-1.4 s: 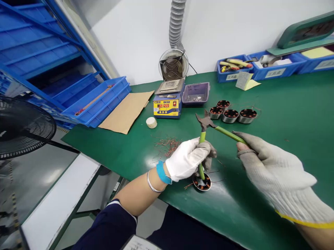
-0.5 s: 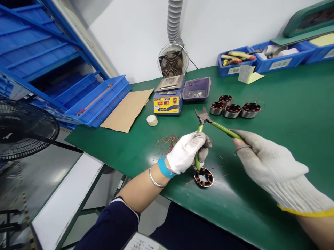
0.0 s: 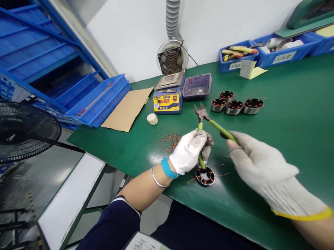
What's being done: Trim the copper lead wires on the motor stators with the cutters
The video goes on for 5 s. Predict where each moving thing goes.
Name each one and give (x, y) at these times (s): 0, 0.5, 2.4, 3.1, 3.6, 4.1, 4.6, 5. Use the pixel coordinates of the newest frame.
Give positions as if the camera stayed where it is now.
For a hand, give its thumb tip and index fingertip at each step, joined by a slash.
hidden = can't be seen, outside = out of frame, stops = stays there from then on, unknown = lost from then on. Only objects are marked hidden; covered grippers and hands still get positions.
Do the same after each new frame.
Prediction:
green-handled cutters: (206, 124) (209, 123) (220, 125) (208, 117) (215, 123) (214, 125) (213, 124) (213, 127)
left hand: (216, 130)/(209, 143) (222, 132)/(210, 146) (247, 167)/(222, 142) (208, 126)/(213, 132) (216, 129)/(206, 139) (215, 129)/(205, 140) (213, 130)/(211, 137) (216, 132)/(207, 141)
right hand: (227, 141)/(221, 134) (233, 139)/(229, 131) (217, 157)/(222, 179) (240, 140)/(254, 120) (222, 141)/(215, 141) (221, 144)/(212, 139) (224, 140)/(218, 140) (214, 154)/(208, 146)

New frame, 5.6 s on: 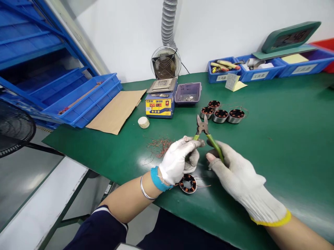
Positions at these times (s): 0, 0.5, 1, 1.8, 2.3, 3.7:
green-handled cutters: (202, 135) (203, 134) (238, 129) (330, 150) stops
copper-wound motor stator: (188, 183) (188, 183) (188, 183) (188, 183) (188, 183) (190, 154)
left hand: (204, 139)/(201, 145) (206, 139)/(200, 147) (208, 186)/(198, 152) (201, 208)/(198, 175) (199, 132)/(190, 141) (214, 154)/(204, 145)
right hand: (208, 152)/(207, 142) (203, 155)/(202, 137) (251, 141)/(242, 131) outside unknown

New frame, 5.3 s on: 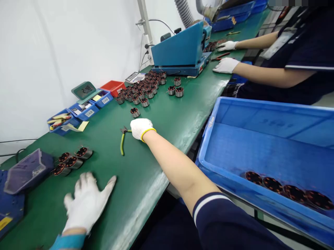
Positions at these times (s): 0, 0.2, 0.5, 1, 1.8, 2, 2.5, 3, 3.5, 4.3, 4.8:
copper-wound motor stator: (73, 163) (73, 163) (75, 161) (82, 169) (102, 196) (101, 199) (100, 206) (98, 208) (90, 213) (81, 218) (84, 217)
left hand: (108, 176)/(88, 172) (82, 186)/(57, 183) (87, 162)/(79, 157) (87, 169)/(77, 161) (105, 195)/(100, 190) (101, 197)/(101, 194) (73, 195)/(78, 195) (78, 203)/(78, 201) (82, 225)/(50, 199) (92, 221)/(80, 222) (98, 221)/(83, 198)

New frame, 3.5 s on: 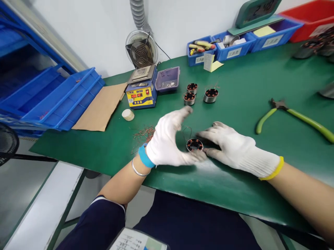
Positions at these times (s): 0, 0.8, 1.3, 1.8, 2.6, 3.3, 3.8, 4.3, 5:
copper-wound motor stator: (195, 146) (188, 143) (191, 144) (192, 146) (196, 145) (194, 143) (188, 143) (186, 142) (194, 147)
left hand: (206, 154)/(193, 114) (198, 153)/(188, 144) (201, 159)/(192, 129) (188, 141)/(189, 121) (205, 155)/(192, 116) (202, 154)/(195, 125) (196, 157)/(193, 128) (194, 156)/(190, 126) (203, 157)/(198, 141)
right hand: (202, 146)/(196, 136) (195, 142)/(191, 141) (200, 143)/(198, 144) (194, 141)/(192, 142) (209, 145)/(212, 151) (205, 147)/(210, 150) (207, 148)/(199, 130) (194, 142)/(189, 133) (212, 153)/(204, 154)

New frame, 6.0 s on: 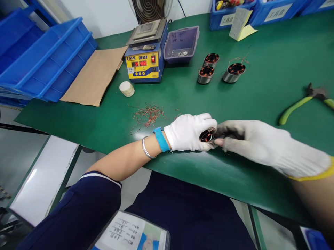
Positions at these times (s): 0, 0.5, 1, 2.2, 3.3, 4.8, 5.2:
copper-wound motor stator: (207, 135) (206, 135) (210, 136) (201, 138) (217, 135) (221, 133) (218, 130)
left hand: (215, 142)/(211, 132) (213, 142)/(212, 130) (211, 142)/(214, 133) (200, 153)/(205, 133) (216, 137)/(216, 121) (243, 138)/(232, 110) (228, 143)/(224, 114)
right hand: (217, 134)/(217, 135) (221, 132)/(226, 137) (222, 134)/(228, 141) (226, 159)/(214, 155) (221, 133)/(228, 144) (237, 133)/(245, 144) (224, 128)/(240, 140)

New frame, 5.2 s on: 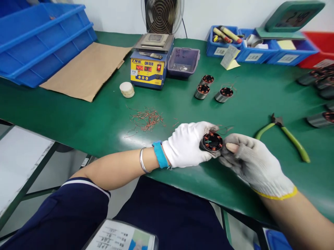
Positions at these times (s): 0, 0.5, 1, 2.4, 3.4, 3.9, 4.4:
copper-wound motor stator: (211, 142) (204, 143) (199, 139) (204, 144) (200, 146) (201, 144) (200, 140)
left hand: (218, 154)/(217, 129) (213, 157)/(210, 130) (199, 147)/(200, 106) (203, 137)/(203, 133) (201, 159)/(207, 139) (204, 157)/(205, 137) (205, 154)/(204, 134)
right hand: (220, 142)/(229, 152) (215, 152)/(213, 149) unknown

